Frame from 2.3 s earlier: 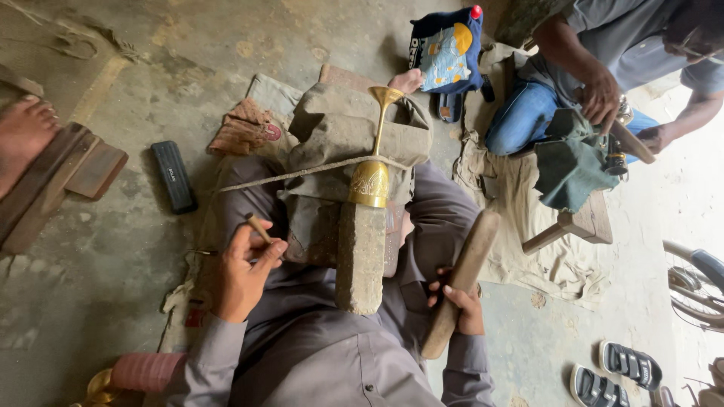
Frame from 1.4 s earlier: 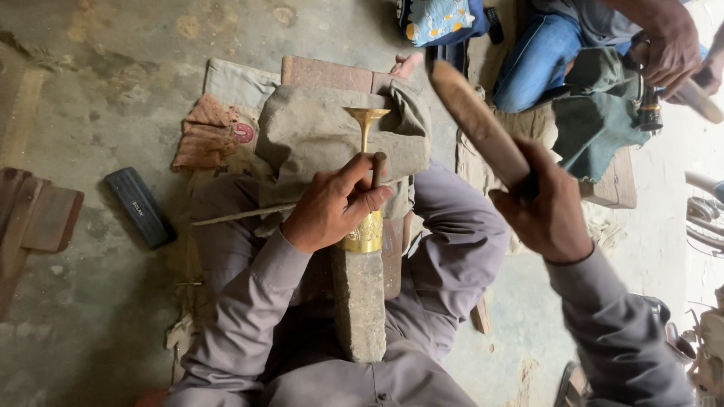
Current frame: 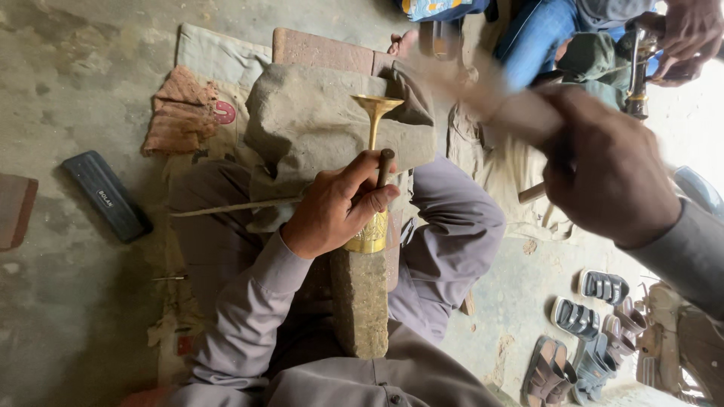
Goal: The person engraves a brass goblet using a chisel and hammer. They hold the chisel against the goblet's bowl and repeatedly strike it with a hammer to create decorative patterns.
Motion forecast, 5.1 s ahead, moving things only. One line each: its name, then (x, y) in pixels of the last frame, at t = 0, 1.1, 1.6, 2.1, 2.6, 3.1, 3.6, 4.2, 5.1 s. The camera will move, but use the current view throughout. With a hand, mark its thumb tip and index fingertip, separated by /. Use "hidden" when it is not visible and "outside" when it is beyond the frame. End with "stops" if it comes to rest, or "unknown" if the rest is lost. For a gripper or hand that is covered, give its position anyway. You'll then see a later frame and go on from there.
small metal chisel: (384, 168) (386, 177) (385, 185) (383, 191) (386, 195) (383, 192) (381, 190) (381, 195) (372, 201)
wooden mallet stick: (509, 111) (490, 156) (539, 102) (503, 148) (499, 177) (485, 170) (485, 156) (550, 114) (497, 168)
left hand: (398, 192)/(389, 167) (398, 201)/(398, 165) (398, 206)/(397, 180) (395, 212)/(397, 182) (402, 210)/(391, 194) (393, 211)/(396, 192) (393, 210)/(397, 182) (395, 214)/(398, 185) (390, 213)/(383, 196)
right hand: (556, 143)/(537, 103) (557, 160)/(537, 133) (540, 158)/(567, 103) (549, 165)/(553, 116) (568, 181)/(553, 155) (548, 158)/(535, 135) (540, 153)/(527, 125) (527, 175)/(544, 124) (545, 170)/(543, 133)

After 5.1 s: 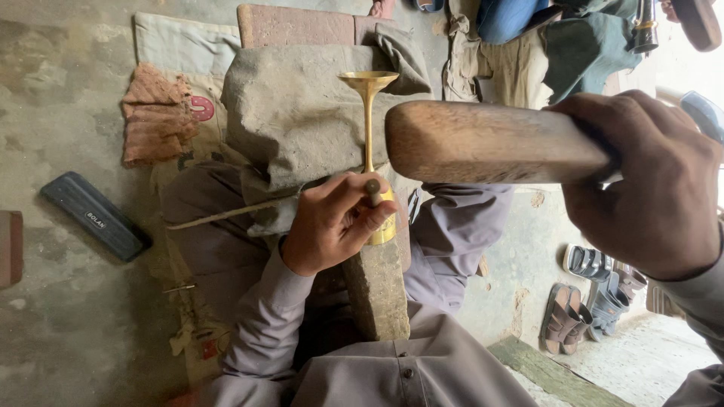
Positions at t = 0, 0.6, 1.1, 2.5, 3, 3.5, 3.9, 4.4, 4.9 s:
small metal chisel: (373, 193) (376, 187) (378, 190) (177, 314) (288, 265) (304, 219) (300, 230) (297, 224) (294, 222)
wooden mallet stick: (509, 144) (496, 102) (491, 133) (469, 206) (439, 202) (393, 172) (391, 171) (400, 182) (402, 179)
engraved brass goblet: (374, 203) (374, 203) (374, 203) (366, 189) (357, 200) (353, 202) (348, 199) (355, 200) (355, 200)
left hand: (394, 204)/(385, 186) (393, 203)/(385, 183) (393, 207)/(388, 182) (221, 295)/(185, 287) (313, 268)/(299, 256) (330, 238)/(314, 210) (332, 244)/(311, 219) (329, 236)/(310, 213) (324, 234)/(308, 215)
right hand: (564, 142)/(562, 100) (541, 143)/(547, 87) (546, 143)/(532, 101) (479, 193)/(472, 178) (452, 231)/(458, 198) (373, 246)/(383, 195) (372, 228)/(355, 188) (364, 246)/(368, 200) (362, 244)/(367, 198)

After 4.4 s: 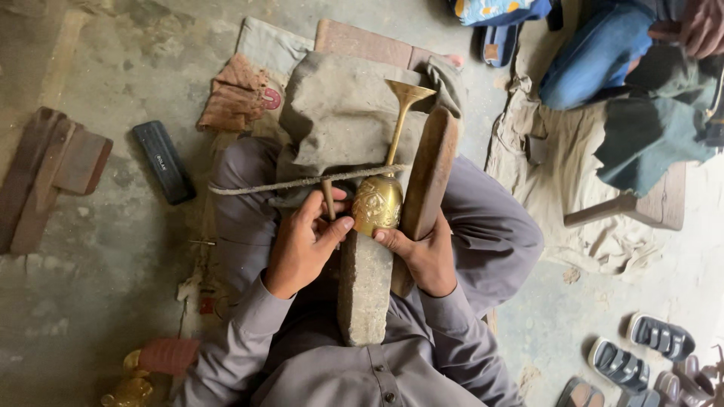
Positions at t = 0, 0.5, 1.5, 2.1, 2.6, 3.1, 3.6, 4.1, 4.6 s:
small metal chisel: (329, 201) (327, 200) (330, 196) (321, 191) (428, 150) (436, 168) (435, 171) (437, 171) (429, 165)
wooden mallet stick: (427, 190) (428, 186) (431, 187) (427, 192) (480, 212) (517, 185) (478, 193) (495, 190) (524, 168)
engraved brass goblet: (381, 190) (381, 189) (375, 186) (381, 187) (410, 202) stops
left hand: (351, 219)/(343, 196) (349, 217)/(340, 199) (353, 216)/(341, 193) (343, 205)/(330, 185) (422, 182)/(427, 149) (417, 192)/(427, 167) (418, 193)/(429, 169) (422, 191)/(431, 165) (421, 195)/(424, 161)
right hand: (378, 234)/(395, 202) (377, 232)/(394, 198) (385, 228)/(389, 204) (385, 233)/(407, 201) (451, 249)/(464, 222) (485, 226)/(499, 200) (490, 221)/(503, 193) (504, 223)/(513, 196) (519, 197)/(530, 171)

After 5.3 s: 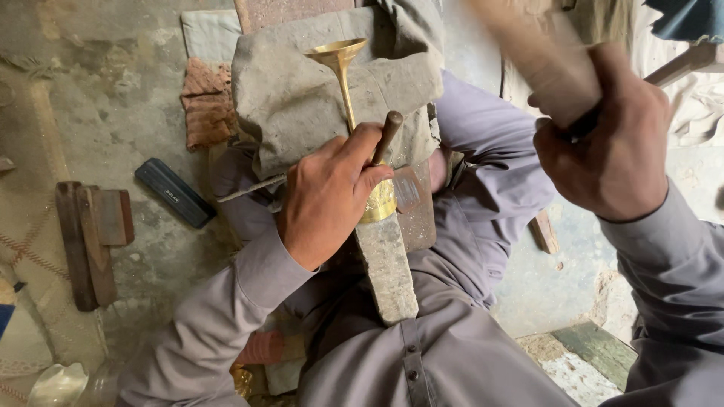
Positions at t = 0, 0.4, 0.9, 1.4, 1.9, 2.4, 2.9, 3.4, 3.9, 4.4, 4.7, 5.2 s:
small metal chisel: (385, 140) (408, 131) (419, 151) (421, 184) (424, 194) (395, 112) (420, 117) (425, 124) (430, 120) (433, 129) (431, 130) (438, 132)
wooden mallet stick: (549, 68) (573, 130) (614, 114) (497, 196) (547, 231) (510, 201) (512, 153) (507, 141) (504, 140) (506, 135) (481, 149) (499, 147)
left hand: (391, 174)/(375, 133) (410, 166)/(402, 134) (408, 181)/(418, 135) (404, 186)/(427, 172) (399, 189)/(428, 183) (403, 141)/(394, 123) (413, 151)/(410, 119) (417, 152)/(404, 137) (420, 150)/(403, 136) (419, 157)/(406, 144) (418, 157)/(409, 144) (418, 159)/(415, 140)
right hand: (548, 119)/(550, 77) (549, 181)/(570, 149) (546, 184)/(570, 150) (508, 213)/(531, 192) (505, 223)/(535, 206) (480, 233)/(504, 222) (487, 203)/(504, 173) (489, 190)/(502, 158) (486, 191)/(500, 153) (487, 197)/(501, 158) (483, 200)/(497, 160) (493, 195)/(506, 160)

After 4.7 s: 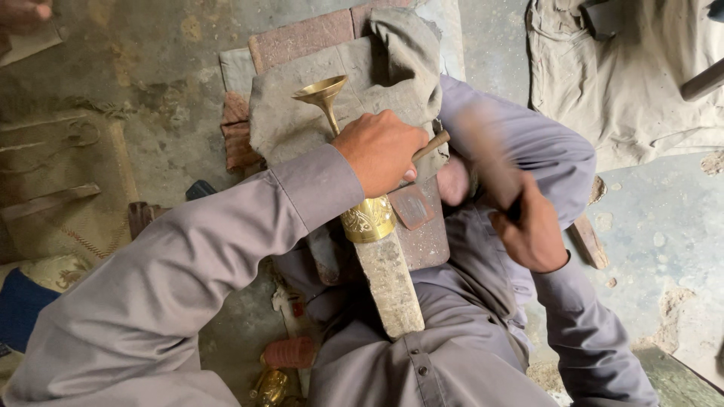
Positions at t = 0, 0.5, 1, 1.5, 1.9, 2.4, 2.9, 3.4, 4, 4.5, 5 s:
small metal chisel: (428, 147) (433, 149) (435, 148) (446, 151) (439, 155) (436, 159) (436, 162) (432, 169) (419, 179) (413, 180) (410, 186)
wooden mallet stick: (492, 162) (511, 158) (516, 162) (528, 161) (574, 159) (578, 157) (553, 167) (565, 165) (625, 180) (625, 184) (636, 196)
left hand: (416, 173)/(407, 161) (415, 176)/(411, 157) (420, 174)/(414, 155) (427, 174)/(419, 160) (419, 170)/(422, 161) (413, 173)/(409, 161) (407, 165)/(410, 167) (404, 165)/(410, 167) (399, 173)/(411, 171) (395, 172)/(404, 168) (392, 178)/(400, 174)
right hand: (496, 213)/(509, 172) (506, 209)/(519, 173) (501, 205)/(521, 172) (520, 204)/(540, 172) (514, 202)/(546, 168) (536, 201)/(560, 158) (542, 199)/(567, 156) (552, 198)/(587, 156) (553, 190)/(600, 158) (548, 188)/(579, 160) (539, 188)/(587, 158)

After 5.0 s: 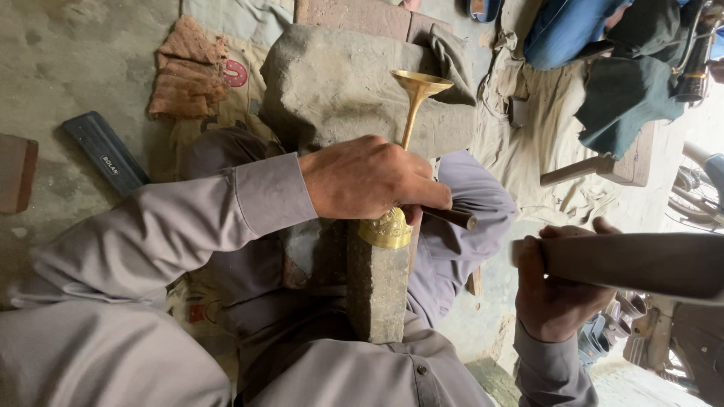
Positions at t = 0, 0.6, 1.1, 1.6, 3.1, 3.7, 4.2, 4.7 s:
small metal chisel: (447, 216) (421, 212) (245, 182) (338, 148) (422, 148) (439, 168) (424, 147) (431, 154)
wooden mallet stick: (628, 265) (527, 241) (543, 221) (521, 216) (498, 120) (495, 154) (495, 174) (515, 153)
left hand: (424, 203)/(439, 202) (406, 203)/(423, 204) (273, 188)/(264, 180) (366, 171)/(351, 155) (416, 185)/(410, 156) (425, 196)/(430, 169) (426, 177)/(416, 153) (423, 186)/(420, 155)
right hand: (536, 242)/(603, 232) (542, 238)/(570, 220) (516, 258)/(537, 255) (492, 251)/(508, 244) (506, 178)/(507, 145) (485, 204)/(493, 174) (511, 206)/(523, 181) (504, 202)/(518, 172)

